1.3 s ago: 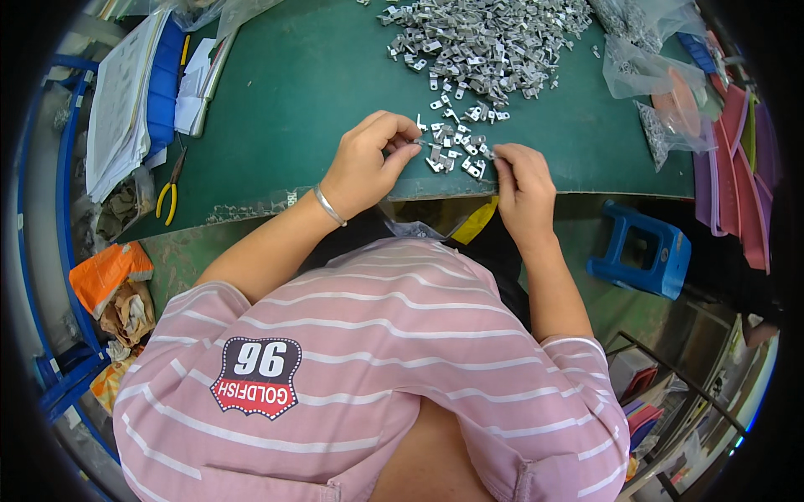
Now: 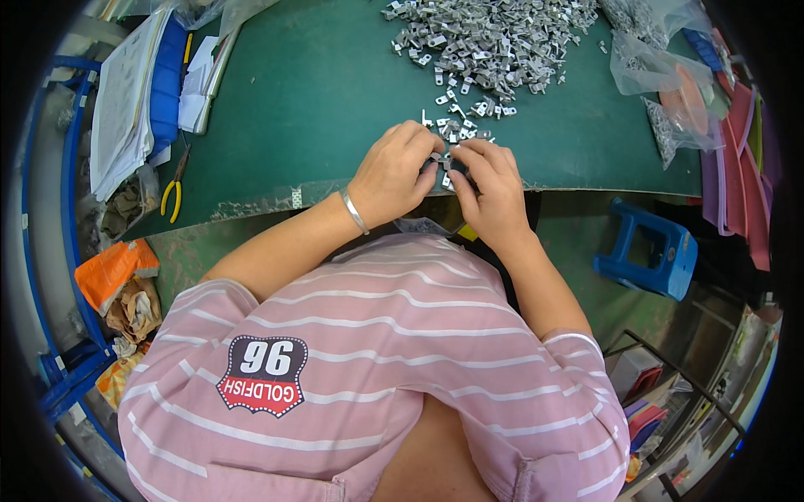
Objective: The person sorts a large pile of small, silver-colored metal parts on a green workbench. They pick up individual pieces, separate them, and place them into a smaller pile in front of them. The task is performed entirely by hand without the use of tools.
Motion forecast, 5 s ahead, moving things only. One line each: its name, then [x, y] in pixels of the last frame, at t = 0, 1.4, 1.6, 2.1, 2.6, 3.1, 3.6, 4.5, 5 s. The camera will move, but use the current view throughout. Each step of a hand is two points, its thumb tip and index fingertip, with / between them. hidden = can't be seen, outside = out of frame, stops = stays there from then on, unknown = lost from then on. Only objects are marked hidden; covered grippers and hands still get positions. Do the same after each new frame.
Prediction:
bunch of small silver metal brackets: [455, 141] hidden hidden [466, 123] [460, 131] [455, 141] [447, 152] [459, 156] [458, 158]
left hand: [432, 164]/[439, 150] [464, 156]/[469, 143] [458, 163]/[463, 153] [447, 171]/[453, 159] [454, 136]/[457, 132] [429, 134]/[431, 117] [432, 139]/[431, 128] [445, 159]/[444, 118] [428, 189]/[442, 128]
right hand: [455, 174]/[457, 159] [491, 160]/[487, 150] [486, 158]/[483, 148] [476, 143]/[475, 134] [481, 140]/[477, 132] [482, 125]/[478, 111] [464, 129]/[459, 123] [509, 119]/[508, 104] [489, 129]/[483, 117]

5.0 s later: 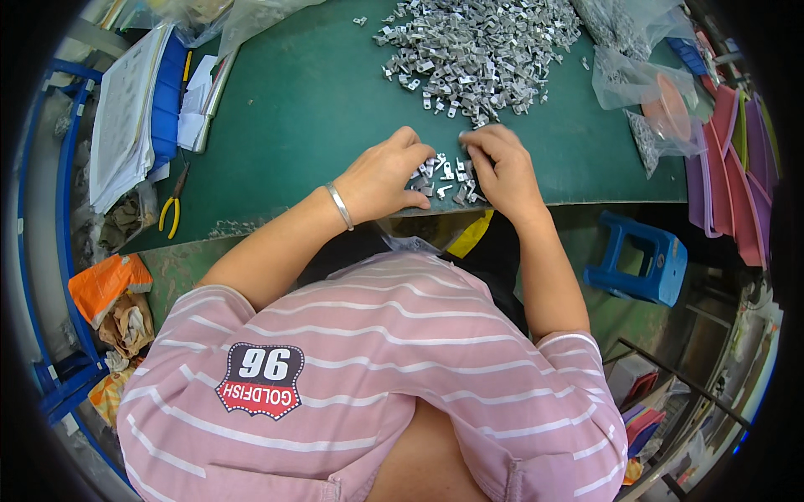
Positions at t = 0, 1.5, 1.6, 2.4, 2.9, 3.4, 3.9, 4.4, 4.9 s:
bunch of small silver metal brackets: hidden [442, 85] [435, 104] [437, 159] [435, 161] [427, 163] [440, 167] stops
left hand: [418, 208]/[430, 150] [431, 104]/[433, 62] [427, 132]/[433, 86] [412, 186]/[412, 173] [403, 210]/[410, 215] [426, 185]/[422, 161] [413, 198]/[413, 190] [427, 198]/[428, 179] [436, 201]/[434, 180]
right hand: [475, 149]/[469, 138] [439, 105]/[449, 64] [439, 132]/[443, 88] [468, 178]/[468, 164] [448, 210]/[452, 193] [446, 169]/[443, 152] [470, 213]/[464, 204] [447, 207]/[451, 197] [457, 178]/[460, 164]

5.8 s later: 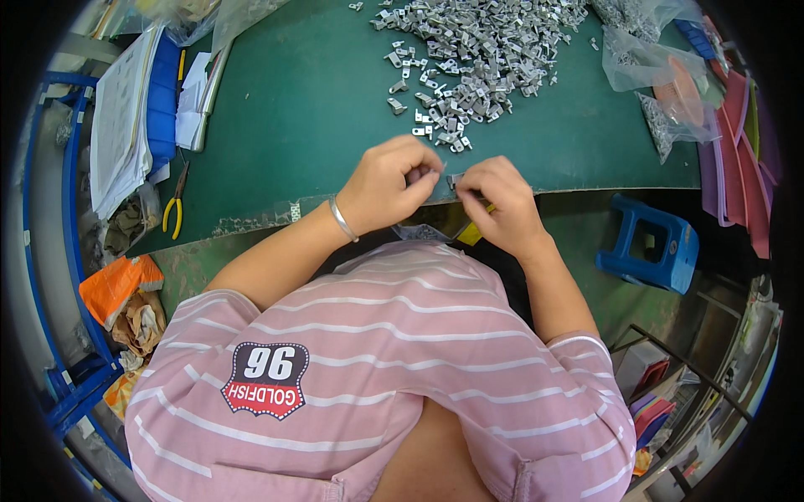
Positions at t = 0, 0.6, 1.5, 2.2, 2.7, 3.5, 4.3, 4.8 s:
bunch of small silver metal brackets: hidden hidden [433, 117] [451, 158] [451, 153] [453, 143] [434, 128] [424, 114]
left hand: [433, 172]/[436, 165] [440, 158]/[439, 144] [439, 212]/[450, 186] [422, 166]/[427, 148] [438, 191]/[439, 176] [439, 196]/[440, 173] [413, 167]/[422, 149] [412, 133]/[412, 126]
right hand: [468, 184]/[468, 177] [489, 167]/[479, 157] [457, 214]/[453, 194] [486, 157]/[476, 137] [476, 165]/[472, 151] [461, 189]/[459, 178] [440, 171]/[447, 160] [431, 142]/[434, 126]

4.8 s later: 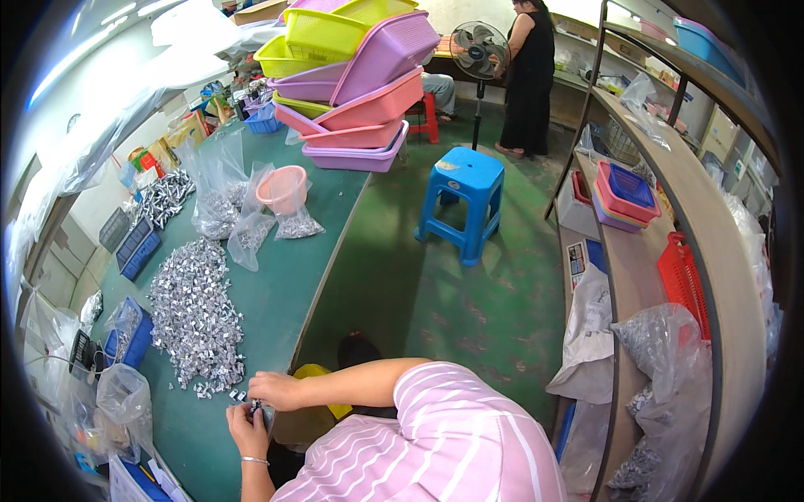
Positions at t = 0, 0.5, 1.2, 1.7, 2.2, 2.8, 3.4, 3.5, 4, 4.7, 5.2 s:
left hand: [254, 412]/[247, 410] [263, 422]/[258, 421] [271, 413]/[261, 409] [257, 406]/[242, 401] [293, 425]/[282, 419] [256, 413]/[244, 407] [268, 432]/[252, 428] [270, 433]/[253, 425] [288, 431]/[275, 424] [255, 423]/[251, 418] [248, 413]/[236, 404]
right hand: [265, 405]/[255, 398] [274, 373]/[265, 368] [271, 393]/[259, 393] [257, 394]/[243, 394] [283, 410]/[272, 411] [262, 387]/[244, 387] [271, 400]/[264, 397] [273, 403]/[266, 400] [286, 418]/[277, 417] [256, 395]/[248, 394] [251, 390]/[241, 392]

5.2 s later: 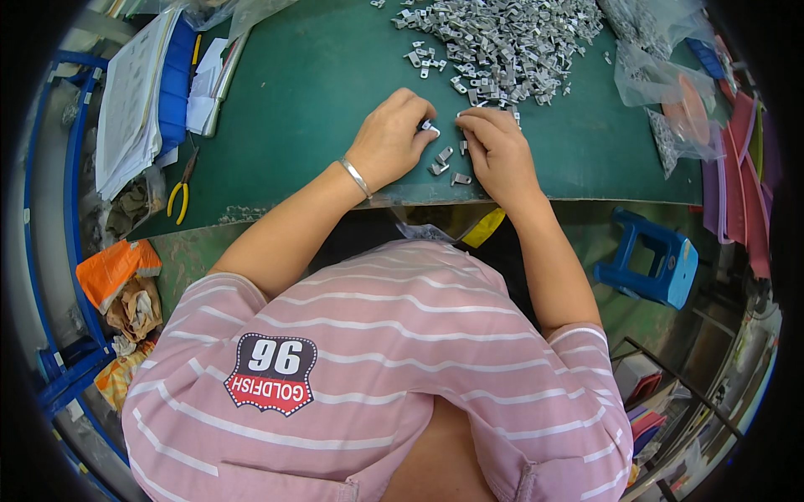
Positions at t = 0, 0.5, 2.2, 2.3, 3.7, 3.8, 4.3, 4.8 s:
bunch of small silver metal brackets: [446, 153] [461, 188] hidden hidden hidden hidden hidden hidden
bunch of small silver metal brackets: hidden hidden [453, 156] [453, 157] [444, 159] [445, 157] [439, 163] [441, 174]
left hand: [428, 136]/[432, 113] [441, 230]/[458, 202] [429, 175]/[431, 163] [428, 172]/[430, 161] [439, 151]/[435, 139] [439, 150]/[437, 140] [418, 146]/[416, 135] [420, 150]/[423, 145]
right hand: [471, 134]/[463, 122] [469, 221]/[463, 207] [470, 179]/[472, 167] [471, 178]/[473, 167] [472, 144]/[473, 135] [472, 142]/[474, 133] [458, 136]/[455, 123] [454, 138]/[449, 132]

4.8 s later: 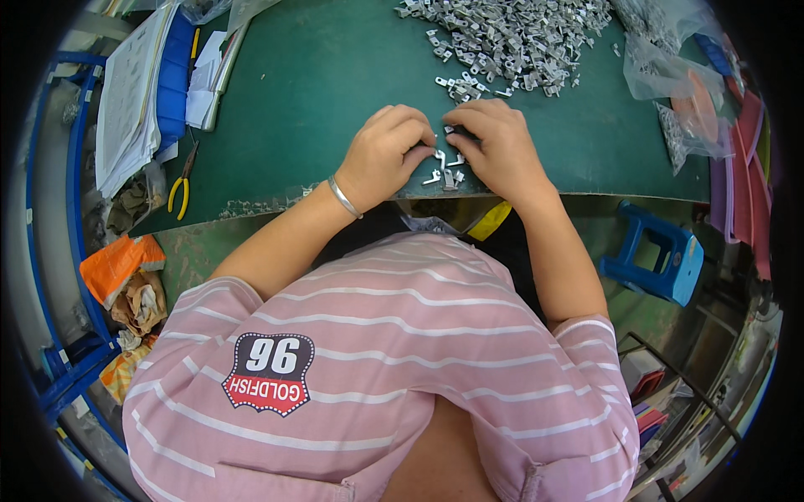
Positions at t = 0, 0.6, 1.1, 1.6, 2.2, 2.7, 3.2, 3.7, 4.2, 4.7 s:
bunch of small silver metal brackets: [462, 88] [462, 88] [462, 88] [458, 132] [471, 142] [467, 136] stops
left hand: [426, 142]/[428, 136] [435, 192]/[446, 143] [451, 196]/[458, 184] [434, 121]/[464, 103] [446, 172]/[454, 149] [446, 178]/[445, 167] [428, 160]/[428, 139] [432, 188]/[434, 178] [447, 184]/[444, 161] [458, 179]/[466, 161]
right hand: [460, 130]/[456, 123] [474, 175]/[467, 143] [490, 223]/[478, 226] [481, 136]/[468, 112] [479, 180]/[482, 159] [478, 186]/[482, 174] [465, 184]/[465, 173] [468, 211]/[464, 205] [479, 193]/[476, 184] [495, 159]/[498, 145]

